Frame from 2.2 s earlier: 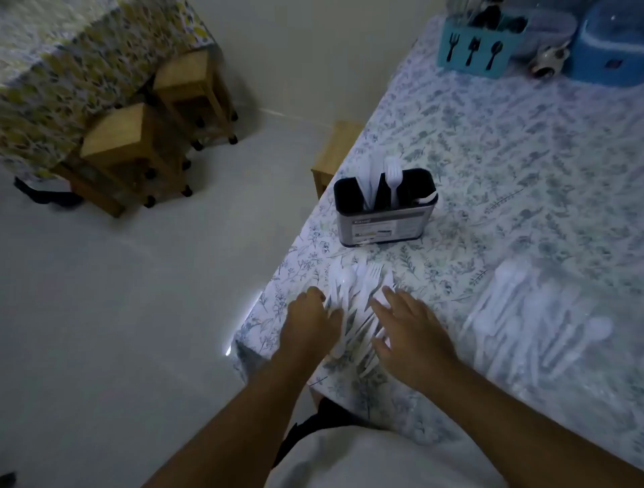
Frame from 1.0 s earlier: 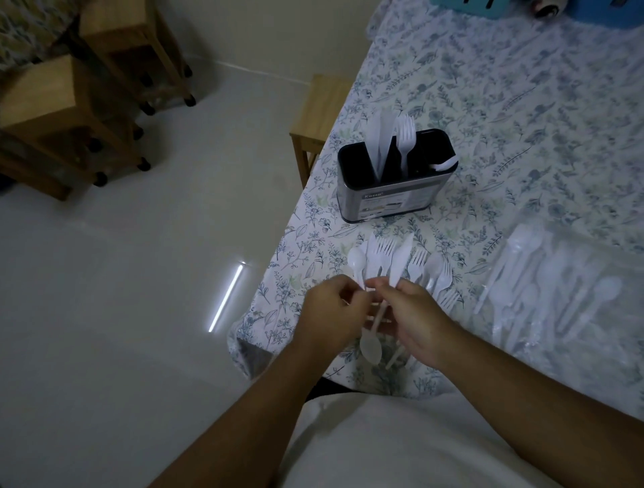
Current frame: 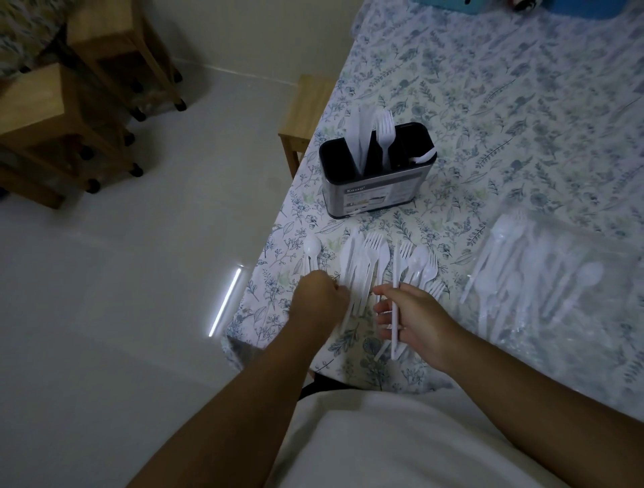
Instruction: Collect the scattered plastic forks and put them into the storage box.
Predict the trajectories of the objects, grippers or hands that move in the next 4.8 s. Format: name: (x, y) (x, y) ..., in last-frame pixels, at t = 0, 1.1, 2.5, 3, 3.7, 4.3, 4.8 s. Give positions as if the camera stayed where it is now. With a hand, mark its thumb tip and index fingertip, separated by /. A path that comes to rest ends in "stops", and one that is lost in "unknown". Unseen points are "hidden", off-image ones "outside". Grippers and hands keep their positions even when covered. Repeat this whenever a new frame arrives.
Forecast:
bunch of white plastic knives: (395, 300) (392, 294) (434, 305) (465, 315) (457, 311) (453, 308) (460, 312)
bunch of white plastic forks: (372, 272) (372, 272) (372, 272) (372, 272) (372, 272) (372, 272) (412, 270)
left hand: (339, 285)/(334, 302) (377, 308)/(364, 315) (385, 308)/(375, 319) (392, 306)/(400, 292) (436, 315)/(430, 332) (439, 321)/(431, 327) (431, 336)/(417, 286)
right hand: (379, 290)/(371, 293) (372, 286)/(371, 293) (410, 297)/(410, 295) (446, 307)/(447, 306) (441, 301)/(436, 296) (431, 302)/(427, 300) (439, 298)/(438, 293)

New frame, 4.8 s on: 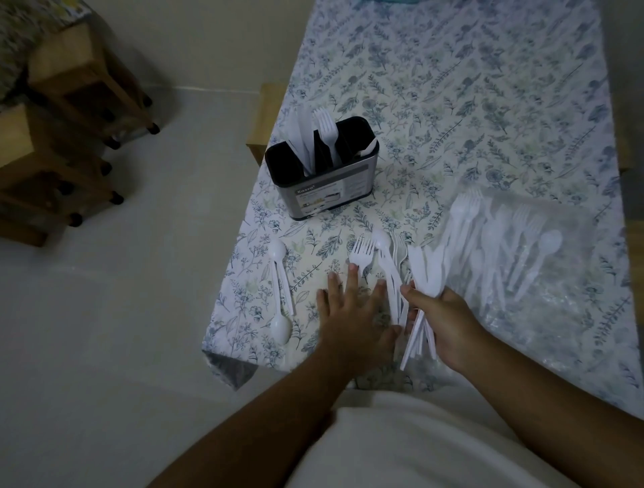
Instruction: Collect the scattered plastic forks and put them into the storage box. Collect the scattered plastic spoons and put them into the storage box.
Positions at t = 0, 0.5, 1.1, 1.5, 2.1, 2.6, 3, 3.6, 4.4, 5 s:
bunch of white plastic knives: (425, 297) (417, 298) (440, 279) (420, 216) (381, 227) (334, 195) (297, 88) (306, 143) (306, 149) (306, 149)
bunch of white plastic forks: (364, 262) (346, 255) (346, 255) (346, 255) (346, 255) (346, 255) (346, 255) (346, 255) (370, 264) (423, 282)
bunch of white plastic spoons: (281, 287) (311, 268) (328, 262) stops
left hand: (398, 324)/(381, 277) (352, 306)/(318, 269) (353, 275)/(368, 273) (376, 228)/(399, 229) (385, 246)/(392, 236) (331, 208)/(334, 185) (289, 106)/(290, 78) (288, 164)/(289, 146) (352, 302)/(347, 316) (374, 264)/(365, 268)
right hand: (401, 286)/(402, 280) (400, 285)/(400, 281) (418, 266)/(422, 256) (389, 231)/(390, 222) (394, 237)/(369, 255) (337, 202)/(329, 211) (303, 101)/(317, 124) (327, 155)/(332, 139) (377, 272)/(395, 268) (419, 287)/(424, 262)

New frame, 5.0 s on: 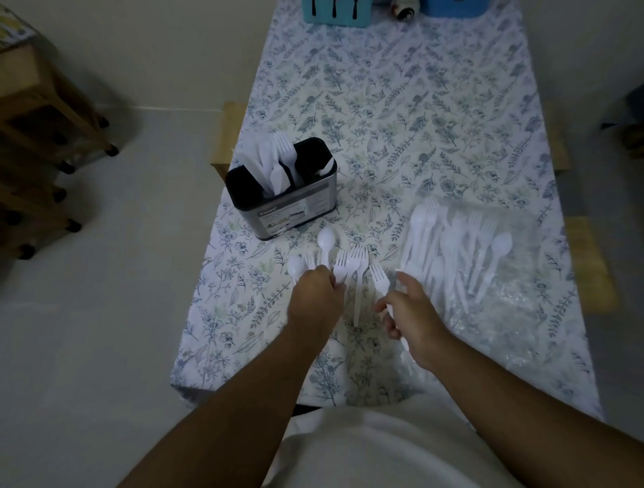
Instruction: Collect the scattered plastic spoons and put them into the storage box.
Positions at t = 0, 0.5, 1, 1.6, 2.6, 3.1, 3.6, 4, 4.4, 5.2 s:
bunch of white plastic forks: (386, 295) (367, 289) (371, 288) (391, 293) (381, 295) (361, 311) (357, 308) (355, 312) (355, 310) (352, 320)
left hand: (342, 279)/(334, 284) (358, 285)/(359, 299) (358, 282)/(368, 288) (348, 284)/(345, 273) (367, 285)/(371, 282) (332, 294)/(332, 295) (323, 302)/(314, 294) (315, 307)/(309, 295) (319, 283)/(312, 287) (307, 285)/(297, 289)
right hand: (386, 298)/(389, 273) (370, 278)/(366, 272) (372, 278)/(359, 274) (382, 284)/(372, 278) (380, 287)/(367, 277) (354, 306)/(348, 283) (347, 299)/(353, 274) (344, 304)/(347, 279) (346, 302)/(348, 278) (341, 319)/(342, 288)

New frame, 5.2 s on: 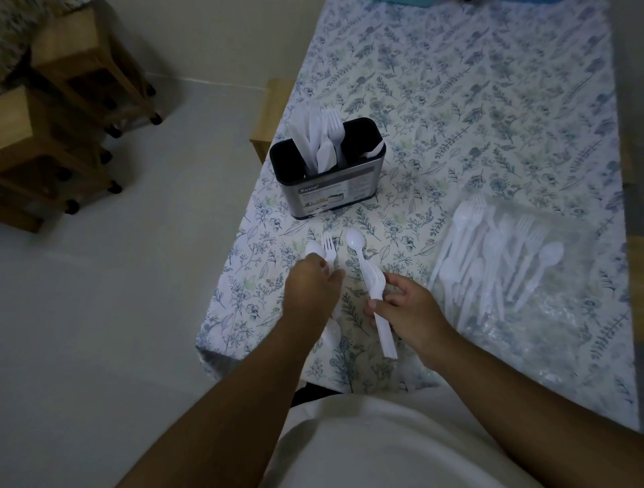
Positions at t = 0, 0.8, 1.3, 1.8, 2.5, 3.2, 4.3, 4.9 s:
bunch of white plastic forks: (380, 310) (377, 292) (369, 236) (343, 114) (352, 143) stops
bunch of white plastic spoons: (315, 254) (315, 254) (315, 254) (315, 254) (315, 254) (352, 276) (396, 289) (396, 274)
left hand: (339, 269)/(327, 271) (379, 278)/(381, 272) (369, 224)/(374, 206) (344, 110)/(345, 90) (328, 323)/(306, 330) (309, 266)/(312, 261) (372, 261)/(364, 255) (388, 279)/(399, 253)
right hand: (369, 307)/(374, 276) (374, 285)/(371, 273) (372, 228)/(369, 210) (346, 118)/(343, 100) (341, 299)/(332, 292) (353, 276)/(352, 254) (394, 262)/(380, 265) (401, 252)/(389, 247)

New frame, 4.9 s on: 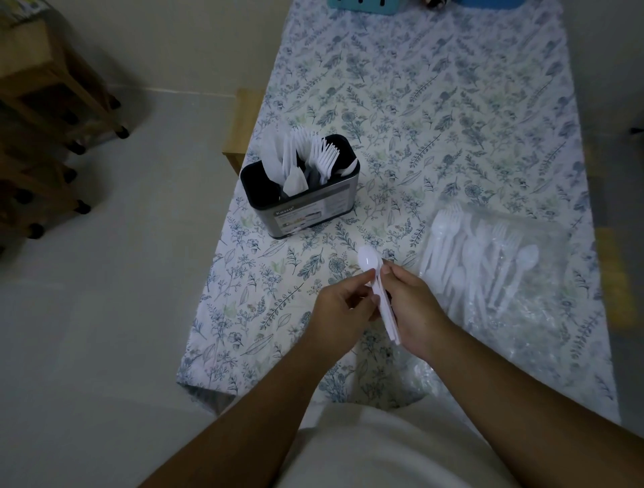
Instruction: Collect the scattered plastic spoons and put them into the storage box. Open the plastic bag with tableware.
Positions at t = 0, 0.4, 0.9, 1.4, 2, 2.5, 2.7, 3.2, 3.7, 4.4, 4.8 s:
bunch of white plastic spoons: (379, 291) (370, 279) (365, 79) (350, 154) stops
clear plastic bag of tableware: (490, 284) (490, 284) (490, 284) (490, 284) (490, 284) (483, 273) (479, 266) (477, 266) (475, 268) (477, 272) (475, 273)
left hand: (372, 299)/(381, 272) (364, 260)/(366, 253) (364, 48)/(375, 22) (334, 112)/(337, 93) (391, 328)/(419, 295) (392, 359)/(390, 320) (377, 380)/(388, 342) (393, 383)/(403, 347) (407, 382)/(413, 341) (403, 384)/(410, 337) (375, 388)/(384, 341)
right hand: (382, 268)/(371, 263) (371, 269)/(367, 245) (375, 76)/(378, 38) (376, 144)/(375, 123) (463, 387)/(452, 367) (413, 379)/(417, 354) (412, 352)/(413, 349) (424, 341)/(426, 348) (421, 332)/(430, 346) (427, 312)/(435, 323) (434, 324)/(434, 322)

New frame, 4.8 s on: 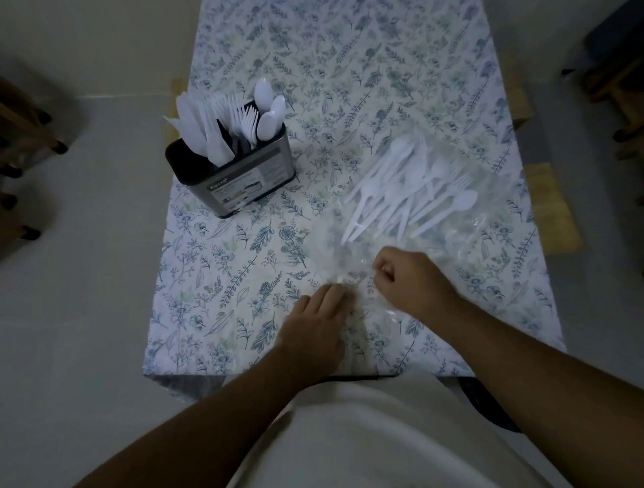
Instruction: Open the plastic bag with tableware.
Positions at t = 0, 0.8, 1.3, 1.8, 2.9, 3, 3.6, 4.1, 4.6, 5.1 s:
clear plastic bag of tableware: (408, 211) (390, 218) (376, 221) (323, 247) (345, 248) (347, 251) (351, 265) (358, 259) (355, 261) (362, 262)
left hand: (337, 340)/(342, 296) (314, 319)/(324, 297) (317, 257)/(306, 261) (266, 267)/(244, 244) (321, 265)/(318, 237) (324, 267)/(324, 242) (297, 279)/(282, 252) (313, 286)/(304, 250) (306, 294)/(294, 247) (320, 283)/(297, 246)
right hand: (381, 268)/(381, 266) (386, 238)/(374, 230) (336, 256)/(330, 243) (378, 245)/(370, 209) (372, 217)/(361, 213) (376, 226)/(366, 217) (375, 244)/(370, 241) (364, 231)/(352, 225) (372, 256)/(362, 238) (387, 246)/(378, 237)

